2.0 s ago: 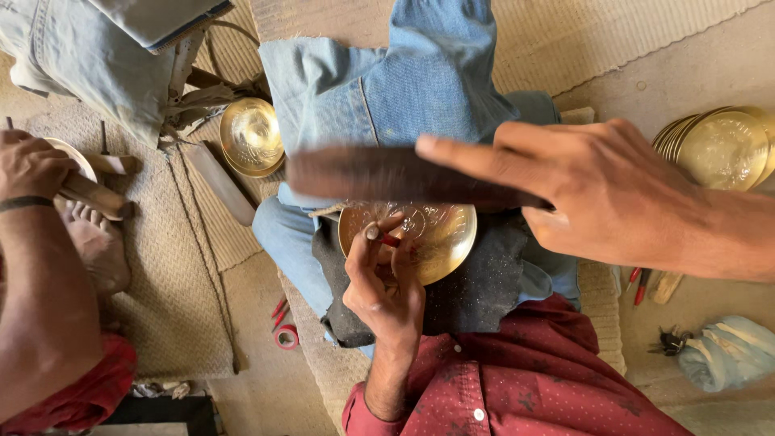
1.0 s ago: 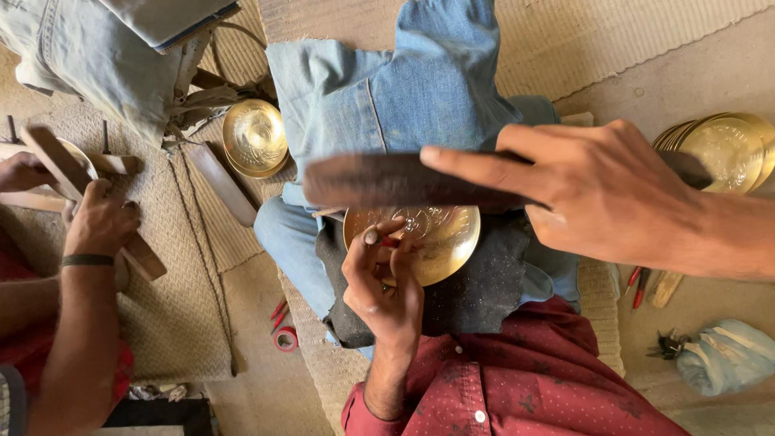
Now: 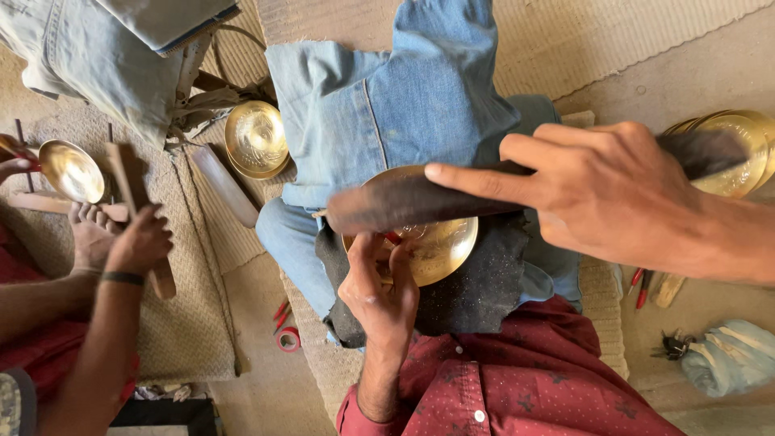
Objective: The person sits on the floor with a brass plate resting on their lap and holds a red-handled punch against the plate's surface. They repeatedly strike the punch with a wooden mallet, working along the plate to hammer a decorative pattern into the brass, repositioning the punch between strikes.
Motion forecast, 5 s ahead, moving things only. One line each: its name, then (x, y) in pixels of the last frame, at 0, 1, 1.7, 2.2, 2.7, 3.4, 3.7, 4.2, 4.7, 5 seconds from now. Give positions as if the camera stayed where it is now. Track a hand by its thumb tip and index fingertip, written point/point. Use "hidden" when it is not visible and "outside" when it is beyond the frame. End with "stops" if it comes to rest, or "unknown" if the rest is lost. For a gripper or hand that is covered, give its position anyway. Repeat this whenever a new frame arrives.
dark wooden mallet: (533, 182) (475, 158) (579, 182) (676, 131) (523, 181) (521, 175) (538, 166) (531, 162) (538, 164) (469, 134)
red-handled metal punch: (391, 237) (390, 236) (415, 214) (423, 214) (425, 213) (431, 214) (434, 212) (406, 212) (405, 229) (405, 228)
left hand: (396, 242)/(381, 228) (394, 243)/(375, 228) (424, 223)/(404, 192) (425, 222)/(414, 195) (427, 222)/(418, 204) (435, 223)/(424, 199) (435, 222)/(426, 203) (423, 217)/(401, 201) (419, 228)/(384, 217) (419, 229)/(392, 216)
right hand: (552, 188)/(443, 169) (532, 189)/(454, 109) (526, 217)/(542, 212) (580, 203)/(679, 112) (559, 201)/(516, 149) (570, 201)/(535, 129) (587, 197)/(532, 145) (568, 202)/(531, 127) (566, 188)/(491, 140) (548, 185)/(513, 76)

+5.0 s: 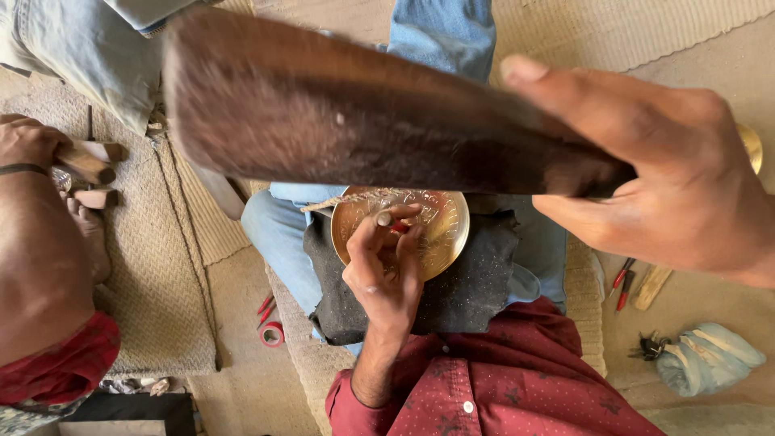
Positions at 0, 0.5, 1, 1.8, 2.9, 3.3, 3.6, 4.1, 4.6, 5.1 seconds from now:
dark wooden mallet: (466, 133) (534, 170) (479, 163) (483, 166) (495, 108) (496, 157) (549, 164) (511, 162) (503, 99) (571, 158)
red-handled metal punch: (396, 225) (397, 227) (397, 224) (399, 224) (407, 215) (409, 216) (413, 220) (413, 216) (413, 216) (355, 220)
left hand: (410, 227)/(383, 213) (407, 227)/(381, 219) (406, 229)/(380, 217) (405, 228)/(384, 215) (423, 222)/(397, 200) (422, 225)/(396, 202) (423, 223)/(397, 199) (424, 225)/(398, 203) (424, 223)/(402, 203) (382, 227)/(343, 206)
right hand: (542, 187)/(516, 76) (552, 182)/(446, 154) (555, 181)/(453, 140) (556, 183)/(457, 132) (560, 171)/(539, 58) (567, 192)/(467, 126) (568, 186)/(467, 125) (567, 191)/(467, 120) (552, 169)/(472, 87) (547, 216)/(568, 145)

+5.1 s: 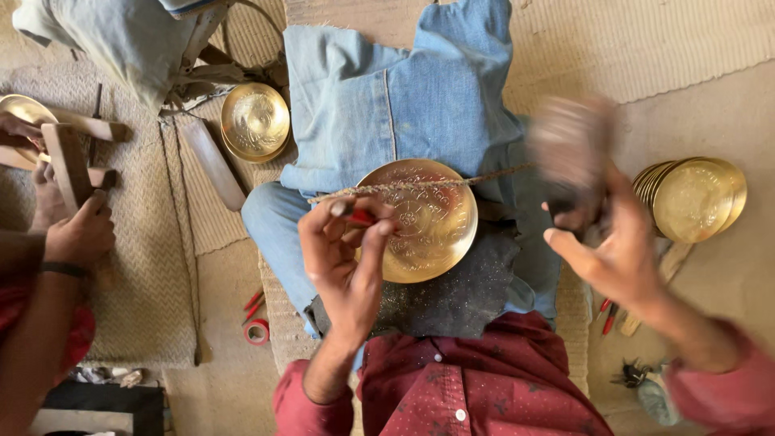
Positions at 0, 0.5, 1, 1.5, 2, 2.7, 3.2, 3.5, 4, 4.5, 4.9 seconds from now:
dark wooden mallet: (572, 176) (626, 209) (727, 254) (616, 240) (632, 237) (618, 234) (631, 225) (650, 219) (628, 233) (689, 213) (653, 219)
red-handled metal punch: (358, 216) (479, 216) (493, 231) (494, 229) (497, 229) (493, 225) stops
left hand: (384, 225)/(349, 200) (478, 235)/(489, 195) (485, 249)/(515, 215) (489, 247)/(510, 221) (489, 250)/(515, 213) (490, 248)/(510, 210) (490, 243)/(509, 209) (489, 244)/(511, 211) (488, 246)/(512, 214) (490, 244)/(509, 207) (493, 241)/(511, 205)
right hand: (544, 230)/(569, 163) (586, 279)/(619, 233) (645, 285)/(734, 249) (639, 269)/(644, 229) (646, 270)/(664, 214) (652, 262)/(636, 216) (648, 256)/(672, 222) (643, 249)/(673, 183) (653, 249)/(634, 206) (648, 243)/(691, 205) (657, 234)/(687, 189)

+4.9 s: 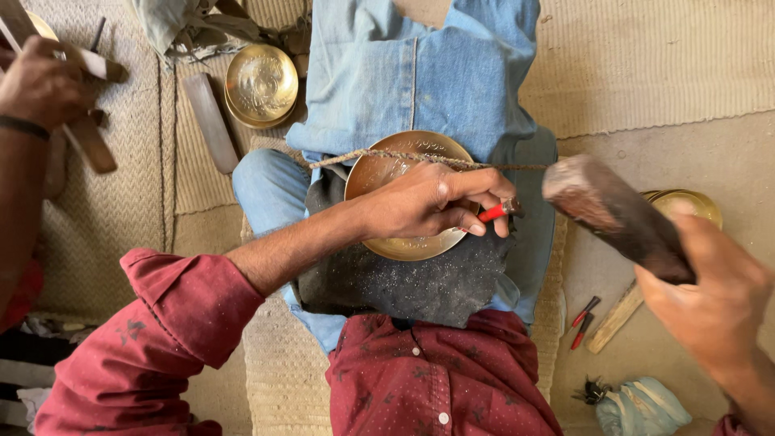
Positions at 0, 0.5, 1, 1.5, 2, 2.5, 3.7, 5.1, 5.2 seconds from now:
dark wooden mallet: (639, 236) (611, 238) (647, 229) (643, 230) (732, 244) (618, 243) (533, 114) (564, 181) (535, 173)
red-handled metal punch: (494, 213) (492, 216) (494, 217) (495, 217) (495, 213) (455, 199) (409, 192) stops
left hand: (488, 233)/(512, 199) (487, 235)/(503, 207) (486, 237)/(508, 210) (485, 237)/(512, 208) (487, 235)/(508, 206) (456, 211)/(465, 185) (418, 206)/(403, 174) (420, 208)/(410, 183) (420, 209)/(409, 180)
right hand: (641, 252)/(676, 211) (636, 264)/(636, 205) (638, 260)/(680, 197) (637, 259)/(673, 182) (658, 255)/(680, 254) (578, 264)/(612, 225) (551, 174)/(570, 69) (573, 194)/(498, 131) (568, 206)/(507, 124)

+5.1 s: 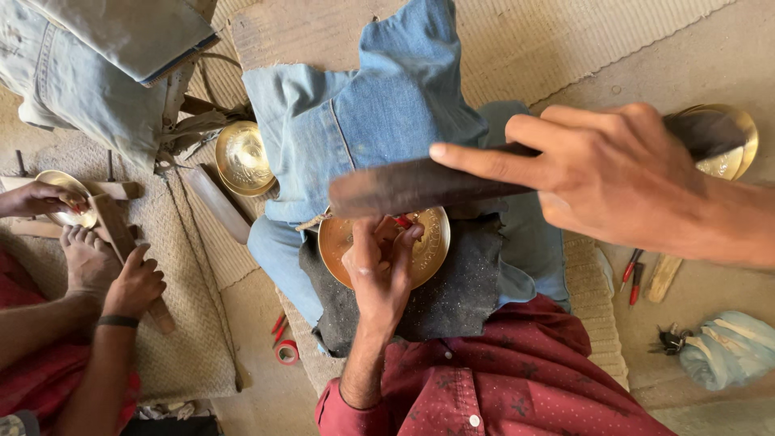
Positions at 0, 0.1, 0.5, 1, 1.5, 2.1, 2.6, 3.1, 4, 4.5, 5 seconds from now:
dark wooden mallet: (533, 166) (502, 167) (515, 168) (472, 164) (529, 174) (527, 174) (486, 161) (487, 165) (533, 181) (517, 177) (511, 180)
red-handled metal punch: (402, 222) (401, 219) (395, 222) (399, 221) (401, 224) (403, 225) (405, 225) (405, 224) (408, 228) (379, 231) (375, 242)
left hand: (414, 228)/(395, 209) (414, 229)/(392, 208) (411, 229)/(385, 208) (413, 232)/(391, 212) (414, 231)/(392, 216) (413, 232)/(392, 212) (415, 236)/(393, 210) (416, 236)/(397, 212) (415, 236)/(399, 221) (398, 234)/(372, 215) (389, 243)/(354, 234)
right hand: (551, 171)/(448, 144) (550, 184)/(455, 134) (550, 169)/(439, 146) (533, 183)/(448, 143) (545, 173)/(451, 145) (551, 180)/(456, 150) (536, 172)/(482, 117) (540, 192)/(468, 143) (559, 186)/(471, 151) (562, 187)/(466, 148) (536, 172)/(428, 172)

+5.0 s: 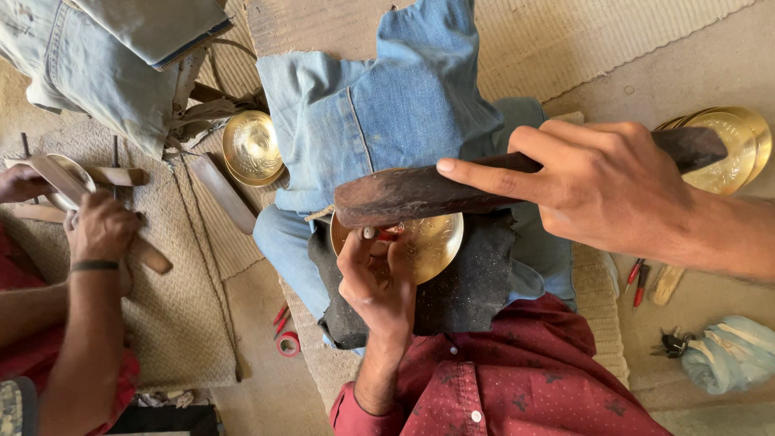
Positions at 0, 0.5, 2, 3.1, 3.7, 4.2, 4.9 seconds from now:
dark wooden mallet: (527, 176) (503, 178) (532, 172) (569, 151) (467, 164) (633, 207) (750, 243)
red-handled metal punch: (384, 235) (390, 233) hidden (410, 218) (407, 205) (486, 212) (494, 221)
left hand: (398, 237)/(364, 226) (398, 233)/(372, 224) (397, 234)/(371, 221) (423, 220)/(397, 203) (419, 212)/(400, 185) (483, 230)/(494, 190) (486, 239)/(513, 208)
right hand: (551, 169)/(443, 165) (529, 181)/(414, 160) (540, 172)/(426, 156) (515, 218)/(532, 180) (477, 210)/(498, 168) (573, 240)/(606, 209) (640, 250)/(717, 223)

